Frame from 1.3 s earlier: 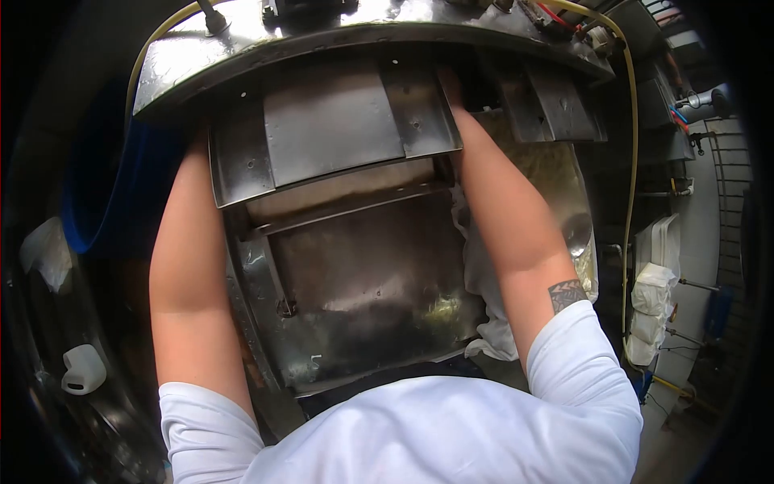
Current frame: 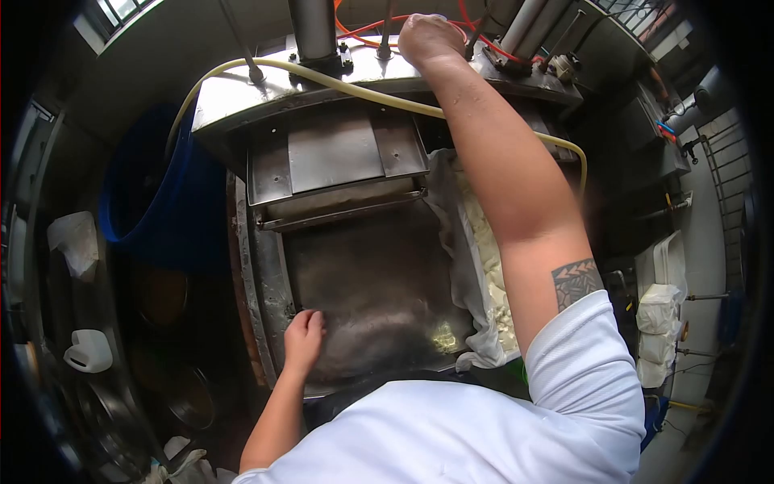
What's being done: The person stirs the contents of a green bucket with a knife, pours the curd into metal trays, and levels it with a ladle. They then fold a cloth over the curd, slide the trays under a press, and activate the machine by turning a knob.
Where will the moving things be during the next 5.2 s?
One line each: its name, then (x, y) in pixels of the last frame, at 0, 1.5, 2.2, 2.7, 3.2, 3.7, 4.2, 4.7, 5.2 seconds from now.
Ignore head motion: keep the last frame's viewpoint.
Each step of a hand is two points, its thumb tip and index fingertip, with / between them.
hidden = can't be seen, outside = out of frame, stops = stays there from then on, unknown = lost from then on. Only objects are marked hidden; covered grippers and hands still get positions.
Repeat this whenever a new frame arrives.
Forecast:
metal tray of curd: (486, 260) (486, 260) (486, 260) (486, 260) (502, 255) (499, 254) (505, 253) (515, 253) (518, 255)
steel ladle: hidden hidden (537, 281) (550, 276) (624, 304) (539, 336) (538, 322) hidden hidden
left hand: (318, 311)/(320, 312) (336, 333)/(334, 342) (478, 353)/(465, 353) (513, 363)/(500, 360) (505, 322)/(480, 306) (503, 323)/(487, 311) (506, 320)/(484, 316) (499, 319)/(486, 329) (493, 327)/(484, 330)
right hand: (413, 23)/(421, 28) (556, 208)/(556, 199) (590, 313)/(587, 314) (562, 355)/(555, 349) (592, 374)/(594, 364) (542, 349)/(540, 353) (555, 371)/(552, 374) (587, 272)/(574, 275) (582, 275)/(575, 278)

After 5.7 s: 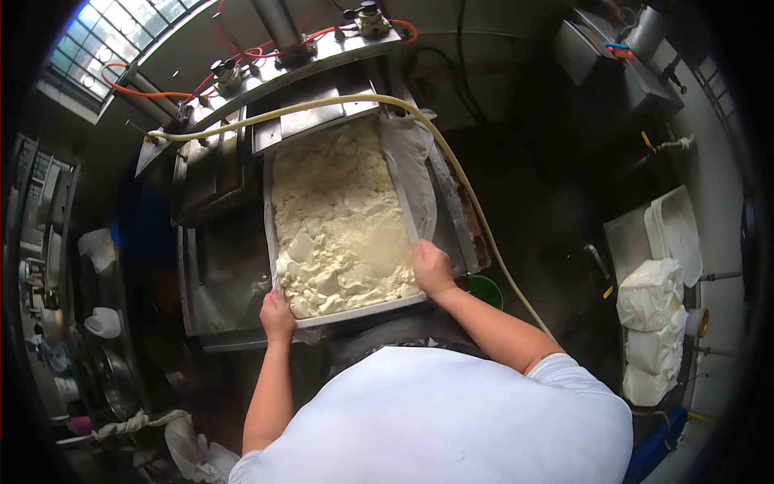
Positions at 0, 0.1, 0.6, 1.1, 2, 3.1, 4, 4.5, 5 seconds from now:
white cheesecloth: (409, 181) (409, 181) (409, 181) (412, 181) (404, 203) (354, 236) (332, 252) (363, 240) (362, 275)
left hand: (276, 287)/(282, 294) (275, 290)/(282, 296) (271, 283)/(277, 288) (278, 320)/(265, 319) (398, 277)/(396, 264) (343, 335)/(337, 336) (309, 367)/(303, 368) (263, 326)/(262, 321) (262, 353)/(272, 351)
right hand: (415, 240)/(417, 248) (416, 242)/(418, 249) (418, 236)/(414, 243) (429, 250)/(427, 245) (426, 181)/(416, 196) (412, 212)/(414, 203) (437, 317)/(457, 309) (259, 215)/(257, 197) (283, 207)/(280, 196)

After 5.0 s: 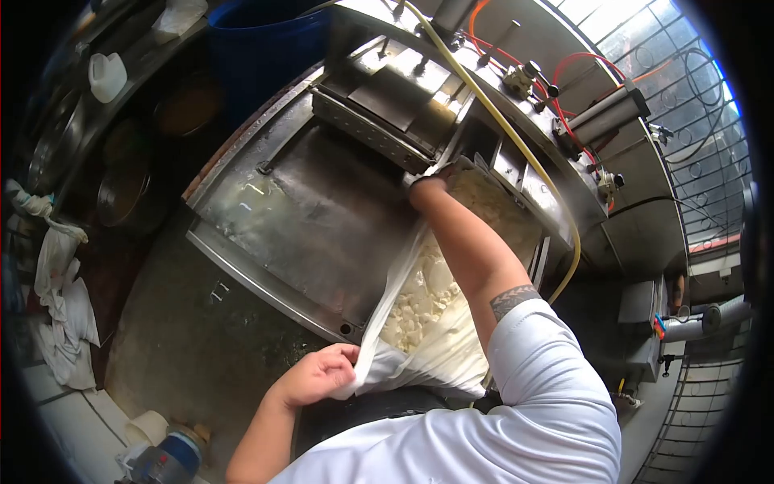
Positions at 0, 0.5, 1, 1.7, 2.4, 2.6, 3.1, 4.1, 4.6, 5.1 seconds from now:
metal tray of curd: (447, 290) (447, 290) (447, 290) (447, 290) (447, 290) (447, 290) (447, 290) (447, 290) (467, 279) (460, 294)
white cheesecloth: (435, 333) (446, 294) (440, 287) (477, 307) (454, 326) (465, 304) (460, 319) (488, 300) stops
left hand: (356, 369)/(361, 369) (403, 364)/(390, 359) (434, 397)/(433, 377) (461, 414)/(465, 402) (364, 361)/(360, 367) (400, 373)/(391, 370) (400, 364)/(395, 349) (414, 276)/(401, 278) (406, 290)/(387, 287) (393, 323)/(374, 329)
right hand: (419, 207)/(421, 193) (453, 152)/(459, 134) (495, 159)/(498, 159) (489, 416)/(481, 420) (457, 423)/(450, 428) (476, 394)/(473, 383) (456, 416)/(449, 419) (594, 372)/(592, 367) (503, 354)/(497, 354) (495, 376)/(491, 380)

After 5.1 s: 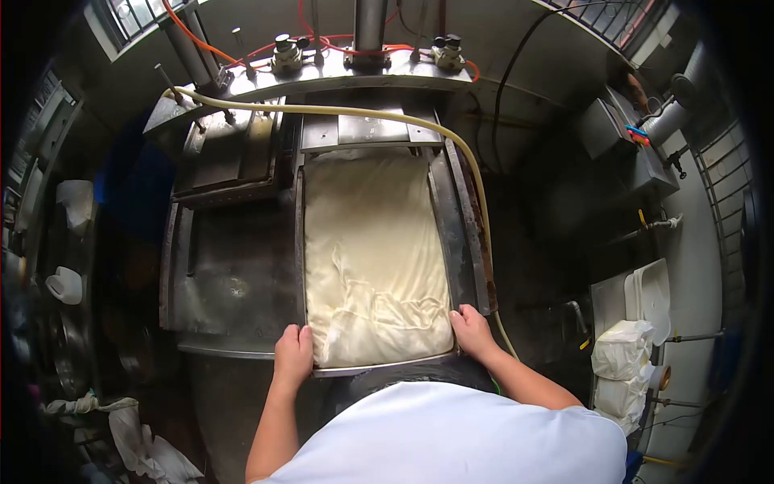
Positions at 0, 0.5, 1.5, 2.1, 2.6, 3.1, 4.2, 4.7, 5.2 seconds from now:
metal tray of curd: (373, 258) (374, 259) (374, 259) (374, 259) (374, 259) (374, 259) (374, 259) (371, 256) (371, 235)
white cheesecloth: (373, 260) (373, 255) (381, 249) (375, 257) (373, 257) (377, 250) (374, 253) (369, 166) (369, 166)
left hand: (306, 324)/(300, 335) (318, 166)/(306, 158) (344, 209)/(338, 193) (326, 182)/(322, 169) (327, 212)/(328, 198) (326, 152)/(322, 152) (332, 167)/(321, 159) (295, 157)/(300, 167) (294, 191)/(297, 208)
right hand: (452, 309)/(458, 314) (420, 158)/(433, 150) (437, 199)/(438, 190) (349, 159)/(348, 150) (418, 153)/(419, 144) (369, 218)/(367, 218) (437, 195)/(441, 186) (449, 247)/(446, 250) (444, 214)/(443, 221)

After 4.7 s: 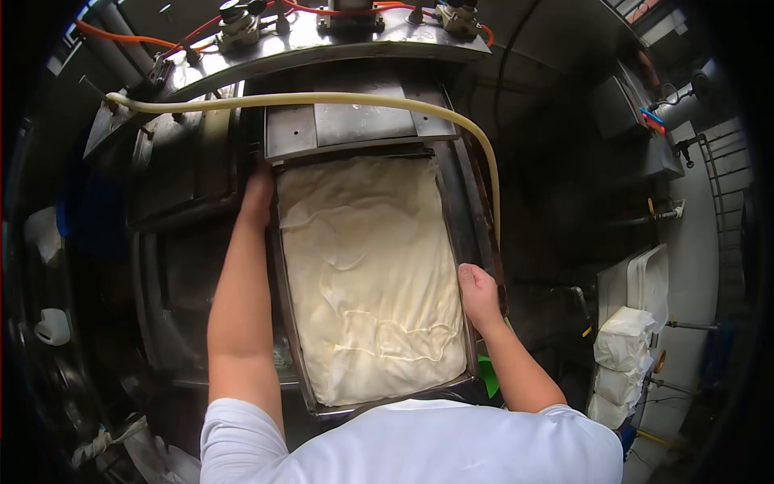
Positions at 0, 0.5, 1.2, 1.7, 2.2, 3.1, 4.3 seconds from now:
metal tray of curd: (369, 276) (368, 256) (352, 186) (360, 182) (360, 179) (360, 168) (360, 168)
press valve lever with black knob: (460, 12) (460, 12) (460, 12) hidden hidden (475, 2) (493, 7)
left hand: (262, 156)/(270, 166) (265, 211)/(272, 229) (263, 78)/(272, 78) (286, 152)/(278, 142) (278, 143)/(275, 136) (328, 181)/(337, 180) (359, 325)/(357, 325)
right hand: (463, 264)/(457, 263) (458, 225)/(454, 230) (418, 105)/(418, 105) (474, 20)/(482, 16) (473, 3)/outside (480, 8)/outside (489, 125)/(494, 115)

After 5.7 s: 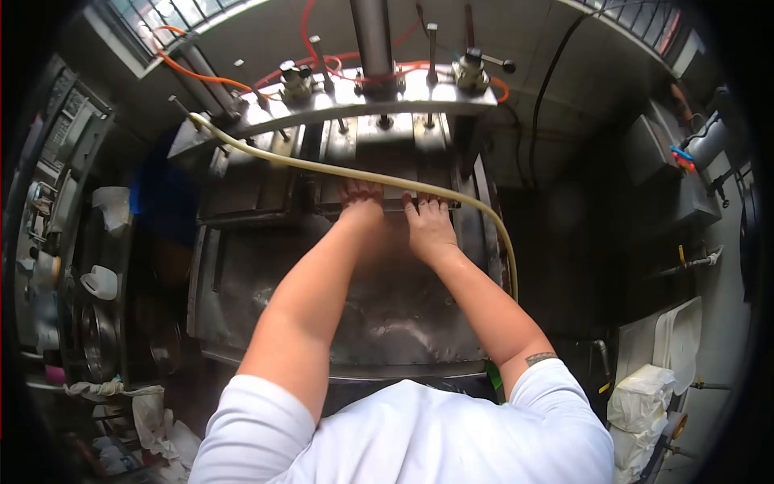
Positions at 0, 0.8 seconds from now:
left hand: (390, 226)/(373, 174) (331, 414)/(322, 399)
right hand: (416, 218)/(412, 191) (402, 382)/(404, 374)

